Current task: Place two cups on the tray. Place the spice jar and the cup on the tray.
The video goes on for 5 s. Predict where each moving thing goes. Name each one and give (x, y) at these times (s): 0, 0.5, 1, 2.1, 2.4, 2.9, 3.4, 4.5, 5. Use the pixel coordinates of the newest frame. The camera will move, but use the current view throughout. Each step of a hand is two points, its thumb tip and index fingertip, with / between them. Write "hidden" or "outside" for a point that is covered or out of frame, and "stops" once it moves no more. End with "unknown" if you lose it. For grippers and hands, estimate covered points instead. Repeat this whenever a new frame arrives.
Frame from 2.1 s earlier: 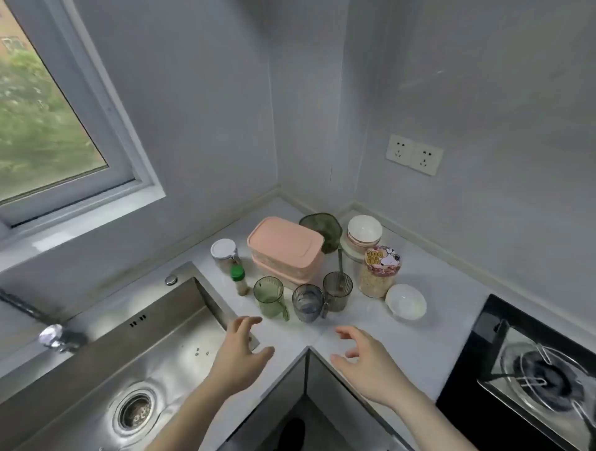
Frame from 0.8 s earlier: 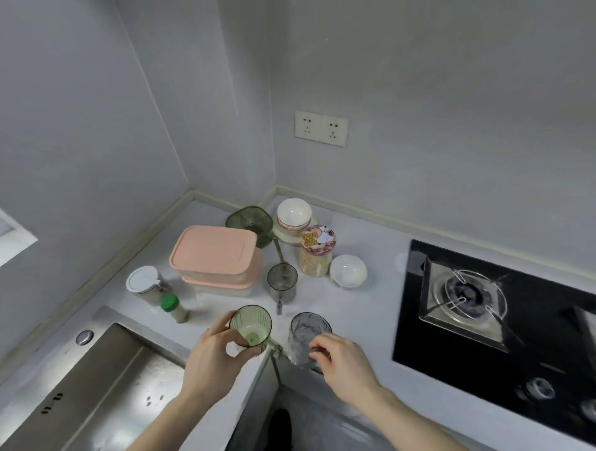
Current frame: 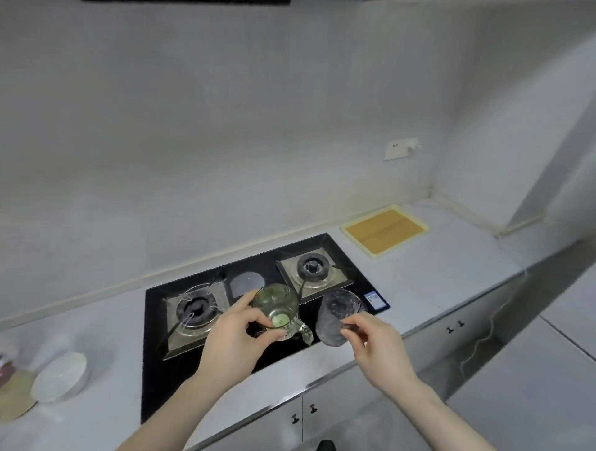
green ribbed glass cup: (277, 310) (378, 252) (420, 243) (388, 225) (415, 232) (413, 227) (370, 239) (369, 246) (369, 246)
blue-grey textured glass cup: (337, 316) (438, 256) (480, 241) (446, 213) (459, 216) (454, 213) (410, 212) (416, 210) hidden
left hand: (285, 334)/(273, 334) (386, 264)/(377, 264) (434, 246)/(426, 246) (405, 218)/(402, 219) (433, 225)/(428, 226) (431, 217)/(428, 219) (395, 230)/(387, 233) (392, 268)/(381, 253) (358, 384)/(329, 369)
right hand: (345, 333)/(341, 331) (440, 275)/(436, 272) (481, 255)/(472, 253) (446, 227)/(451, 227) (460, 229)/(466, 227) (455, 226)/(450, 226) (413, 224)/(405, 225) (394, 239)/(382, 232) (347, 337)/(320, 323)

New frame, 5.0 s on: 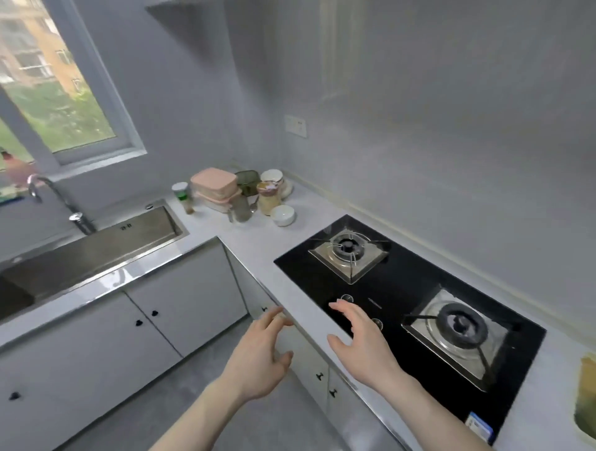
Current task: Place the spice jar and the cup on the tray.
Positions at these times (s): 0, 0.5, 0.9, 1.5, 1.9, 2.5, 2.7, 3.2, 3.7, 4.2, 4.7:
smoky grey ribbed glass cup: (240, 209) (240, 209) (240, 209) (240, 209) (240, 209) (240, 209) (241, 208) (243, 207) (236, 213) (225, 217) (223, 210)
left hand: (291, 350)/(294, 320) (171, 298)/(173, 275) (148, 248)/(149, 231) (143, 210)/(147, 200) (148, 201)/(154, 194) (167, 194)/(171, 188) (170, 197)/(173, 191) (170, 200)/(173, 195) (169, 198)/(171, 194) (172, 182)/(172, 186) (181, 187)/(179, 191)
right hand: (331, 333)/(330, 302) (215, 276)/(213, 251) (189, 232)/(189, 215) (182, 201)/(185, 189) (189, 204)/(197, 196) (220, 204)/(226, 204) (220, 206)/(224, 212) (224, 196)/(222, 207) (227, 208)/(223, 212) (218, 202)/(219, 209) (214, 195)/(214, 200)

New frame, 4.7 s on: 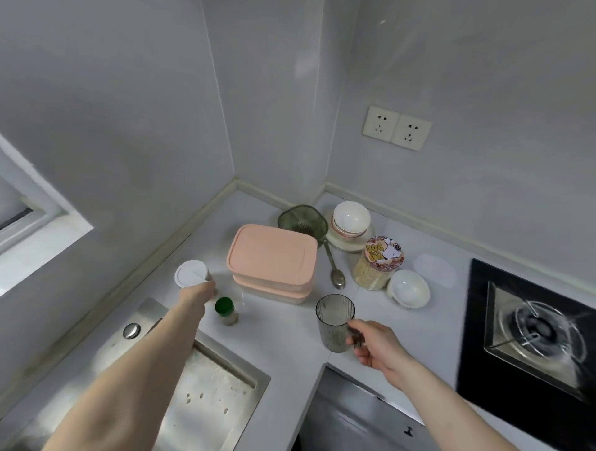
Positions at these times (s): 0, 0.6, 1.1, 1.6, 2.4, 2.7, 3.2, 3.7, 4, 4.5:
smoky grey ribbed glass cup: (335, 322) (367, 348) (362, 341) (418, 380) outside outside outside outside outside outside
glass spice jar with white lid: (194, 278) (198, 282) (187, 286) (286, 305) outside outside outside outside outside outside
left hand: (213, 285)/(209, 292) (204, 293)/(196, 301) (200, 296)/(198, 304) (284, 337)/(287, 343) outside outside outside outside outside outside
right hand: (348, 322)/(348, 331) (383, 352)/(383, 361) (381, 354)/(378, 364) (445, 409)/(442, 417) outside outside outside outside outside outside

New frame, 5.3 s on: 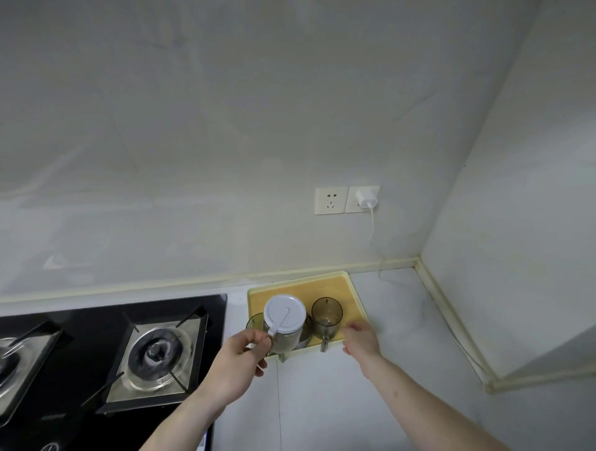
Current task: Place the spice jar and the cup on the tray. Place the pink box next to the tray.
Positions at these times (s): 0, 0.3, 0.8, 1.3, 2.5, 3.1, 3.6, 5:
glass spice jar with white lid: (285, 322) (305, 312) (341, 291) (362, 289) (341, 316) hidden hidden hidden
left hand: (268, 341)/(270, 352) (288, 326)/(291, 336) (325, 314)/(326, 320) (300, 323)/(300, 316) (152, 419)/(150, 408) outside unknown
right hand: (347, 332)/(346, 333) (326, 290)/(324, 306) (328, 290)/(337, 280) (356, 294)/(364, 278) (242, 349)/(230, 328) outside outside outside

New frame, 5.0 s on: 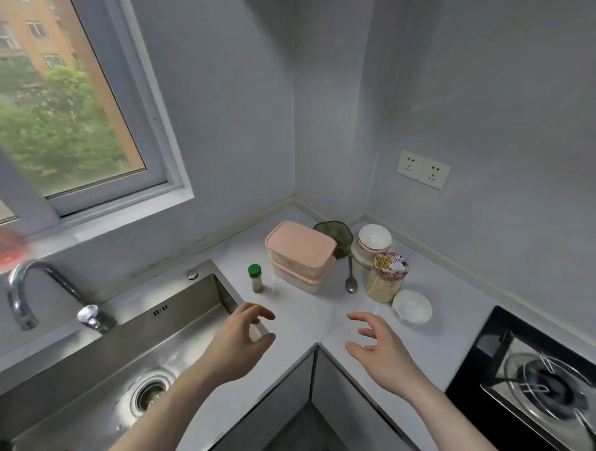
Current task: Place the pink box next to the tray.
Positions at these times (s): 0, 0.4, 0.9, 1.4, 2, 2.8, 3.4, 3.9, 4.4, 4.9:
stacked pink-lidded boxes: (301, 254) (301, 254) (300, 254) (302, 257) (321, 275) (325, 305) (346, 320) (434, 359) outside outside
left hand: (273, 332)/(275, 321) (275, 265)/(276, 257) (283, 231)/(273, 230) (291, 236)/(279, 235) (305, 253)/(293, 254) (306, 280)/(297, 287) (315, 276)/(307, 287) (407, 301)/(389, 309) outside outside
right hand: (350, 342)/(348, 316) (346, 289)/(347, 270) (336, 276)/(343, 264) (328, 271)/(340, 274) (344, 267)/(339, 276) (350, 297)/(343, 309) (376, 317)/(362, 322) (497, 384)/(469, 389) outside unknown

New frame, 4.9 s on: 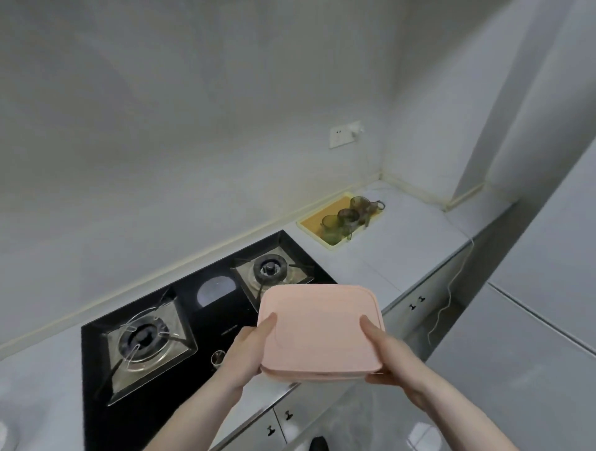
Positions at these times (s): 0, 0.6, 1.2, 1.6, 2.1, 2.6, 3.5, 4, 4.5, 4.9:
stacked pink-lidded boxes: (320, 332) (394, 233) (427, 206) (425, 206) (424, 200) (430, 184) (431, 173) (430, 170) (427, 175) hidden
left hand: (274, 313)/(283, 336) (355, 241)/(346, 255) (385, 222)/(384, 231) (393, 222)/(386, 237) (390, 222)/(388, 232) (405, 211)/(398, 217) (401, 198)/(401, 198) (389, 206)/(391, 205) (357, 250)/(350, 245) (328, 304)/(316, 290)
right hand: (361, 316)/(351, 341) (419, 244)/(410, 264) (432, 213)/(432, 229) (433, 217)/(435, 230) (431, 213)/(431, 231) (429, 204)/(430, 215) (428, 188)/(427, 202) (423, 192)/(418, 212) (370, 224)/(363, 222) (324, 261)/(312, 256)

